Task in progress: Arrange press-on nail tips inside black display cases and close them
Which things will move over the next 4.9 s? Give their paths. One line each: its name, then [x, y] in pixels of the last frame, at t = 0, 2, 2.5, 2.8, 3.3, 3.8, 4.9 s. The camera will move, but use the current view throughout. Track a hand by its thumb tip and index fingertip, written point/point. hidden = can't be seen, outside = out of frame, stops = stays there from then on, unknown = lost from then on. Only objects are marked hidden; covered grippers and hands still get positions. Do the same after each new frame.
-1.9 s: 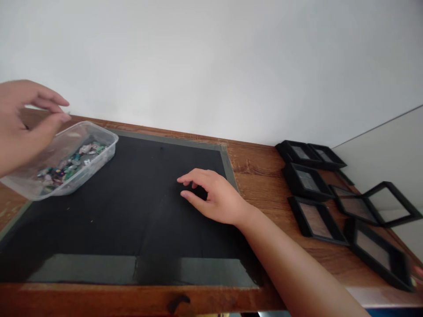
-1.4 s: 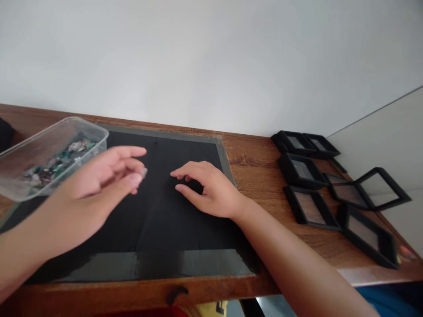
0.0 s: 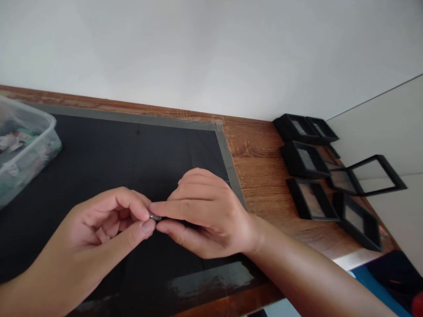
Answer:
black hinged display case: [306, 158] [206, 161] [167, 164] [146, 203] [128, 227] [124, 232] [134, 226]
left hand: [151, 219]/[140, 226] [136, 189]/[137, 181] [126, 179]/[116, 157] [116, 227]/[133, 198] [128, 254]/[135, 241] unknown
right hand: [155, 225]/[151, 212] [205, 180]/[213, 131] [166, 188]/[166, 127] [151, 197]/[115, 220] [157, 193]/[114, 215] [116, 294]/[139, 141] outside/[133, 146]

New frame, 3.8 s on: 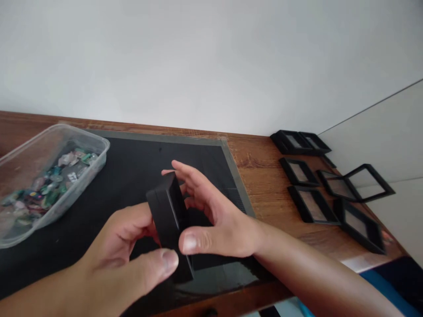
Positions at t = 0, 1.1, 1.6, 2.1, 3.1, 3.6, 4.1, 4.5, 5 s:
black hinged display case: [172, 222] [179, 217] [182, 231] [190, 239] [193, 235] [194, 234] [204, 196] [214, 166] [197, 188]
right hand: [175, 259]/[170, 159] [168, 277]/[166, 163] [180, 308]/[168, 190] [197, 268]/[174, 206] [209, 253]/[177, 218] [230, 223]/[208, 175] [245, 166]/[228, 148] [236, 151]/[221, 139] [211, 164]/[199, 157]

